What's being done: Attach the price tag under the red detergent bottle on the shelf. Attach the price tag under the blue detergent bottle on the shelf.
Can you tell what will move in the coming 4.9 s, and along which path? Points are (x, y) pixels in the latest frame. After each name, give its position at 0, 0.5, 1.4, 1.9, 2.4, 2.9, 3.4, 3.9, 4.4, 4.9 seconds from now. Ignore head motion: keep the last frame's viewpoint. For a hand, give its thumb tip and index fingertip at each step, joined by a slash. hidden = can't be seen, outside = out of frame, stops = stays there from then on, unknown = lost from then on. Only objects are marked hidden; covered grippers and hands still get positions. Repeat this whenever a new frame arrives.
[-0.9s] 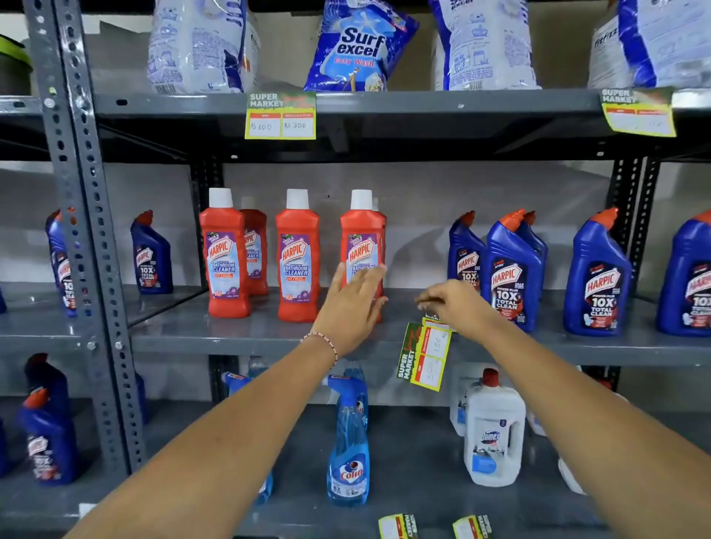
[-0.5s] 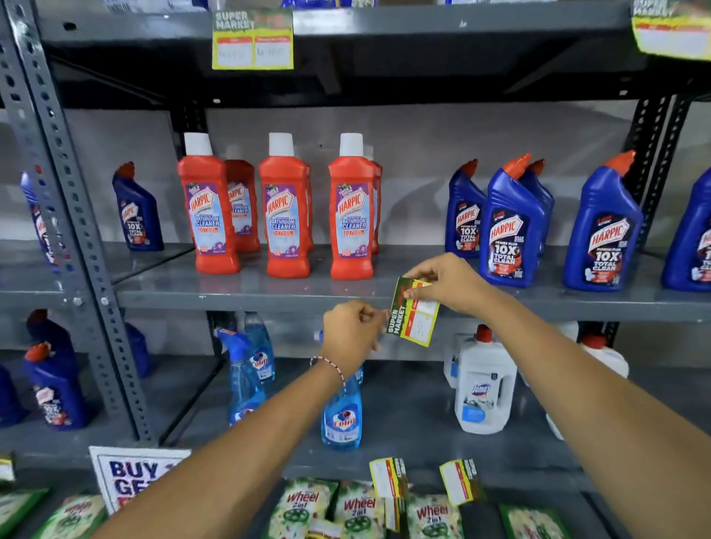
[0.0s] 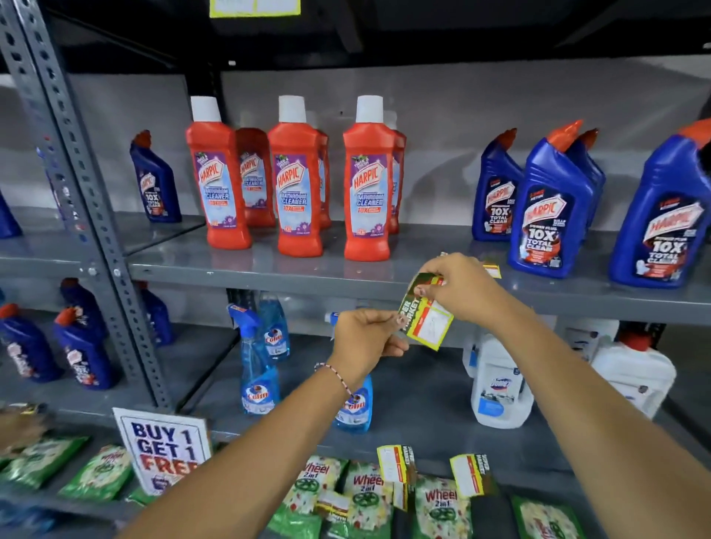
yellow and green price tag: (425, 313) (296, 317) (276, 299) stops
yellow and green price tag: (491, 269) (491, 269) (491, 269) (456, 267) (452, 263) (553, 296) (602, 326) (603, 325) (615, 318) (615, 318)
left hand: (403, 320)/(406, 324) (268, 300)/(268, 306) (250, 273)/(220, 277) (368, 266)/(378, 257) (446, 256)/(439, 251) (542, 275)/(531, 282) (604, 304)/(591, 316) (605, 297)/(575, 315) (530, 373)/(519, 380) (402, 448)/(409, 453)
right hand: (419, 290)/(417, 289) (293, 295)/(292, 290) (282, 279)/(286, 277) (438, 267)/(433, 260) (468, 272)/(469, 276) (576, 274)/(574, 263) (645, 307)/(647, 301) (639, 300)/(664, 296) (619, 360)/(626, 364) (439, 482)/(441, 492)

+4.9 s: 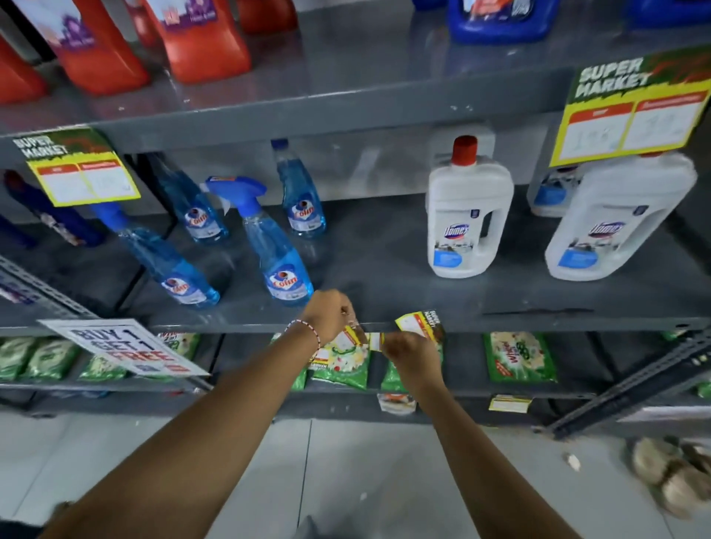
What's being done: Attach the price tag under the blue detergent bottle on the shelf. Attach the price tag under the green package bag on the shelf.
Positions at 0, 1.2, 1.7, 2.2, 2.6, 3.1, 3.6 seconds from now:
yellow and green price tag: (350, 333) (238, 349) (237, 346) (247, 344) (232, 342) stops
yellow and green price tag: (420, 326) (420, 326) (420, 326) (420, 326) (413, 329) (424, 350) (494, 349)
left hand: (342, 319)/(351, 321) (207, 336)/(211, 337) (205, 330)/(197, 338) (215, 338)/(225, 335) (372, 318)/(378, 312) (421, 333)/(426, 330) (477, 339)/(477, 343)
right hand: (382, 346)/(386, 353) (230, 335)/(234, 332) (232, 332)/(238, 331) (283, 323)/(279, 322) (430, 330)/(427, 341) (437, 356)/(438, 353) (514, 337)/(508, 331)

